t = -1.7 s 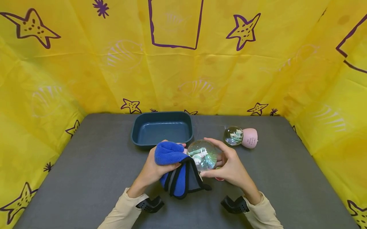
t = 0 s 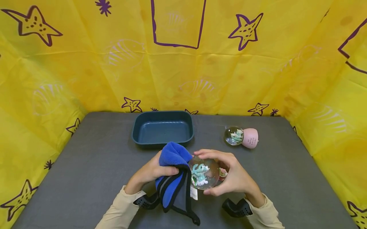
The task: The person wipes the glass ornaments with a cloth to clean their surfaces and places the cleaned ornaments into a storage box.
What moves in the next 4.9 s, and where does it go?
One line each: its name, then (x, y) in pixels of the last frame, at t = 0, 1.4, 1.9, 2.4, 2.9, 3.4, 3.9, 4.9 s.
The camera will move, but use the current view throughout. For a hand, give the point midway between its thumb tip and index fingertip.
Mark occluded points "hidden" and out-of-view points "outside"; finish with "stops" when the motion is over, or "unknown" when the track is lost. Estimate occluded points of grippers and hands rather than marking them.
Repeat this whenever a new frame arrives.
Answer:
blue cloth with black trim: (174, 173) (171, 166) (174, 167) (177, 167) (174, 159) (158, 149) (154, 161) (154, 175)
large snow globe with pale pink base: (200, 172) (204, 171) (204, 164) (206, 153) (208, 147) (197, 139) (182, 130) (150, 127)
left hand: (182, 162) (177, 157) unknown
right hand: (200, 176) (207, 173) (214, 165) (214, 160) (213, 155) (201, 143) (182, 131) (147, 125)

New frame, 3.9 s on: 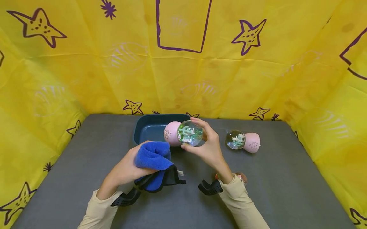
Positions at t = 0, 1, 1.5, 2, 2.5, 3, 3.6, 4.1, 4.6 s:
blue cloth with black trim: (157, 164) (156, 179) (155, 178) (157, 179) (158, 179) (159, 176) (162, 173) (171, 174) (179, 175)
large snow globe with pale pink base: (185, 134) (152, 129) (145, 133) (144, 132) (146, 132) stops
left hand: (158, 159) (161, 180) (159, 179) (162, 180) (163, 180) (163, 175) (167, 173) (176, 174) (183, 174)
right hand: (184, 134) (149, 127) (139, 132) (140, 129) (143, 129) (161, 134) (183, 149) (200, 161) (214, 177)

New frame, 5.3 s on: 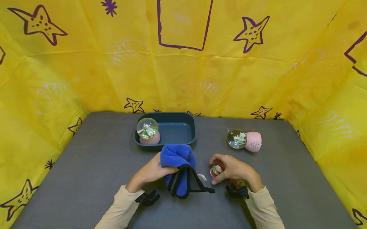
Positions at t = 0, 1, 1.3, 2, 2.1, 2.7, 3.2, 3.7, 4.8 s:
blue cloth with black trim: (179, 167) (173, 162) (172, 161) (174, 161) (176, 162) (177, 164) (173, 164) (177, 164) (177, 164)
small snow globe with bright pink base: (216, 170) (207, 158) (204, 157) (199, 158) (197, 159) stops
left hand: (178, 166) (171, 161) (171, 161) (175, 160) (178, 161) (180, 160) (173, 159) (181, 159) (179, 161)
right hand: (211, 174) (205, 160) (204, 158) (198, 161) (196, 162) (193, 162) stops

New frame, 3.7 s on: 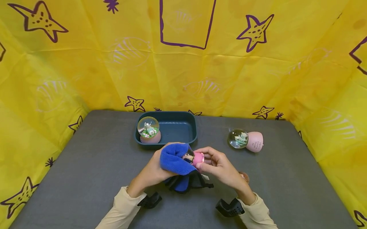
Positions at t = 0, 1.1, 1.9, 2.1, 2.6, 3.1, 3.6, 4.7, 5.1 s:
right hand: (194, 161) (194, 163) (193, 168) (191, 164) (192, 163) (195, 169) (192, 165) (194, 164) (196, 161)

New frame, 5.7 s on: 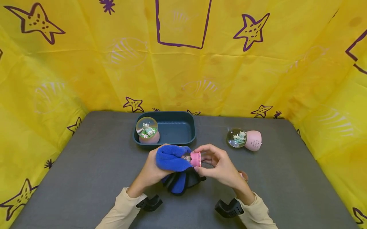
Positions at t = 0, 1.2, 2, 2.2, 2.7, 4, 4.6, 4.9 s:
small snow globe with bright pink base: (193, 159) (194, 160) (199, 154) (202, 154) (198, 157) (193, 157) (194, 163) (197, 163)
right hand: (193, 162) (195, 162) (197, 157) (198, 155) (195, 159) (194, 160) (189, 166) (190, 166)

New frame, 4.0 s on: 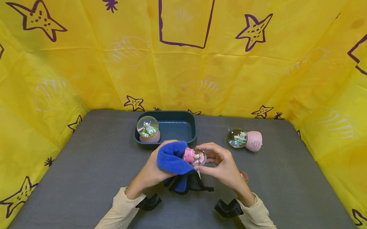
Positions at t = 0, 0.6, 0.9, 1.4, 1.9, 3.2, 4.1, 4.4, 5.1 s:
blue cloth with black trim: (176, 164) (176, 166) (174, 163) (175, 164) (172, 162) (172, 164) (173, 162) (173, 164) (158, 151)
small snow globe with bright pink base: (194, 156) (195, 162) (198, 163) (194, 157) (190, 156) (193, 158) (191, 159) (190, 159) (196, 154)
left hand: (178, 157) (181, 163) (176, 156) (180, 161) (176, 155) (177, 162) (176, 155) (179, 160) (158, 142)
right hand: (195, 160) (190, 166) (191, 166) (193, 158) (193, 161) (193, 161) (189, 167) (191, 166) (197, 161)

